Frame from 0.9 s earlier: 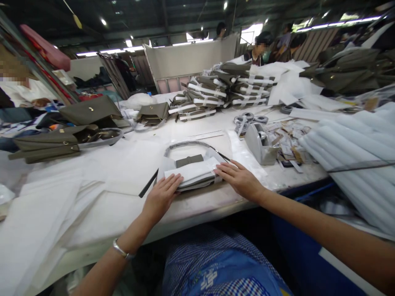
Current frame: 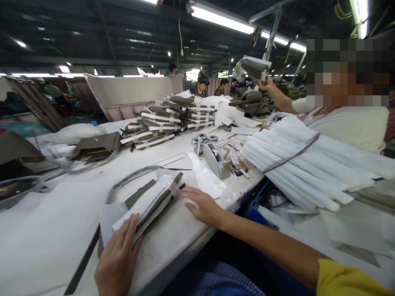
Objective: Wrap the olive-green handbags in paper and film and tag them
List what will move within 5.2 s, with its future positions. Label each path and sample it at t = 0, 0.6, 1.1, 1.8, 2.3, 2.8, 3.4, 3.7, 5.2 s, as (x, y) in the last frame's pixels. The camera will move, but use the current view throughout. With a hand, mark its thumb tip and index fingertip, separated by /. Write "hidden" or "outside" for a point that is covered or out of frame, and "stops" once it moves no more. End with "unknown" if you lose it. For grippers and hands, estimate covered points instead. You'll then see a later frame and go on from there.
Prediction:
olive-green handbag in white wrapping: (145, 206) (143, 203) (139, 204) (137, 203) (144, 194) (169, 202) (166, 214) (166, 211) (172, 203)
strip of clear tape: hidden hidden (195, 247) (180, 253) (180, 253) (180, 253) (180, 253) (180, 253) hidden
left hand: (138, 232)/(133, 215) (136, 231)/(129, 215) (133, 232)/(125, 218) (126, 234)/(112, 221) (128, 230)/(115, 217) (162, 232)/(168, 219) (168, 239)/(174, 224) (167, 239)/(174, 223) (170, 240)/(167, 229)
right hand: (188, 203)/(181, 198) (214, 190)/(210, 190) (187, 221)/(183, 210) (169, 182)/(170, 192) (152, 220)/(148, 210) (174, 251)/(163, 253) (152, 189)/(145, 188) (143, 187)/(142, 186) (166, 220)/(154, 228)

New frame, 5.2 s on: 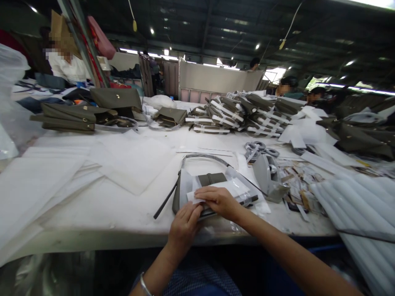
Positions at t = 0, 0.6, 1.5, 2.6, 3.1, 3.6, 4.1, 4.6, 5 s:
strip of clear tape: hidden hidden hidden (209, 238) (199, 229) (196, 232) (197, 233) (197, 228) (197, 228)
left hand: (201, 217)/(202, 207) (202, 216)/(202, 199) (201, 218)/(205, 206) (203, 217)/(210, 203) (193, 209)/(205, 197) (191, 211)/(204, 201) (189, 208)/(202, 201) (192, 210)/(202, 203) (193, 210)/(201, 203)
right hand: (205, 199)/(194, 199) (208, 211)/(200, 210) (200, 199)/(194, 191) (216, 249)/(210, 248) (222, 207)/(212, 199) (205, 236)/(197, 229) (201, 238)/(193, 237) (207, 215)/(200, 213) (207, 225)/(199, 217)

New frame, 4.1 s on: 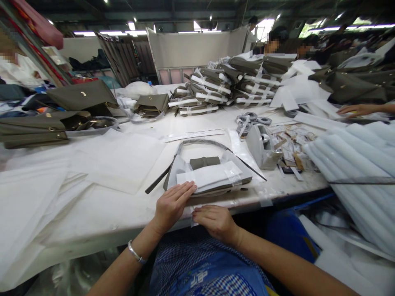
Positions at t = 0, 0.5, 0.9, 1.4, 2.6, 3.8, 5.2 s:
strip of clear tape: (194, 218) (185, 218) (185, 218) (188, 222) (189, 183) (192, 183) (191, 180)
strip of clear tape: hidden hidden hidden hidden hidden (266, 143) (289, 183)
right hand: (200, 220)/(192, 221) (200, 200)/(193, 199) (202, 209)/(193, 203) (199, 218)/(193, 219) (195, 186)/(195, 183) (264, 138)/(265, 142) (288, 185)/(282, 186)

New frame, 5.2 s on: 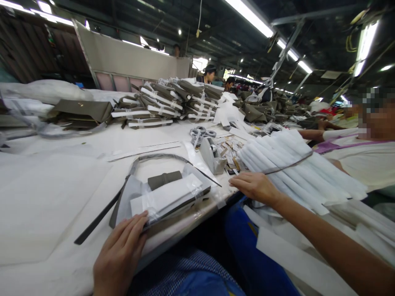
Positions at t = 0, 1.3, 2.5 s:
olive-green handbag in white wrapping: (167, 197) (154, 198) (164, 198)
strip of clear tape: (233, 183) (217, 204) (217, 204)
right hand: (234, 185)/(230, 187) (152, 222)/(154, 214) (143, 184)/(139, 175)

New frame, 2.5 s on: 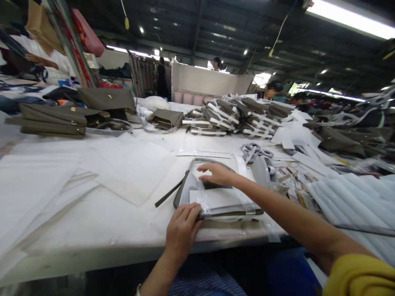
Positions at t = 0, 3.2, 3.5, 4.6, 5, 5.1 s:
olive-green handbag in white wrapping: (217, 200) hidden hidden (251, 206) (235, 207) (235, 202)
coiled strap wrapped in film: hidden (249, 146) (252, 133) (250, 149) (244, 151) (264, 155)
right hand: (200, 181)/(197, 173) (244, 145)/(246, 144) (249, 134)/(250, 133) (283, 145)/(247, 155) (291, 145)/(252, 149) (285, 154)/(251, 156)

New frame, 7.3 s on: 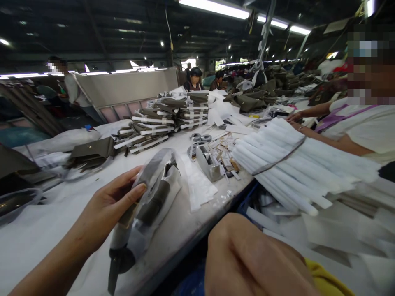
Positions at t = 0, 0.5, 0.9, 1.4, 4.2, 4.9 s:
olive-green handbag in white wrapping: (147, 214) (143, 214) (141, 219) (141, 218) (162, 206) (158, 211)
coiled strap wrapped in film: (143, 181) (140, 182) (137, 185) (135, 186) (157, 186) (155, 178)
small brown and white paper tag: (201, 175) (179, 181) (161, 187) (153, 187) (171, 204) (154, 197)
left hand: (146, 186)/(143, 170) (144, 186)/(144, 169) (140, 186)/(138, 170) (136, 189)/(132, 171) (157, 194)/(149, 183) (156, 197)/(152, 185)

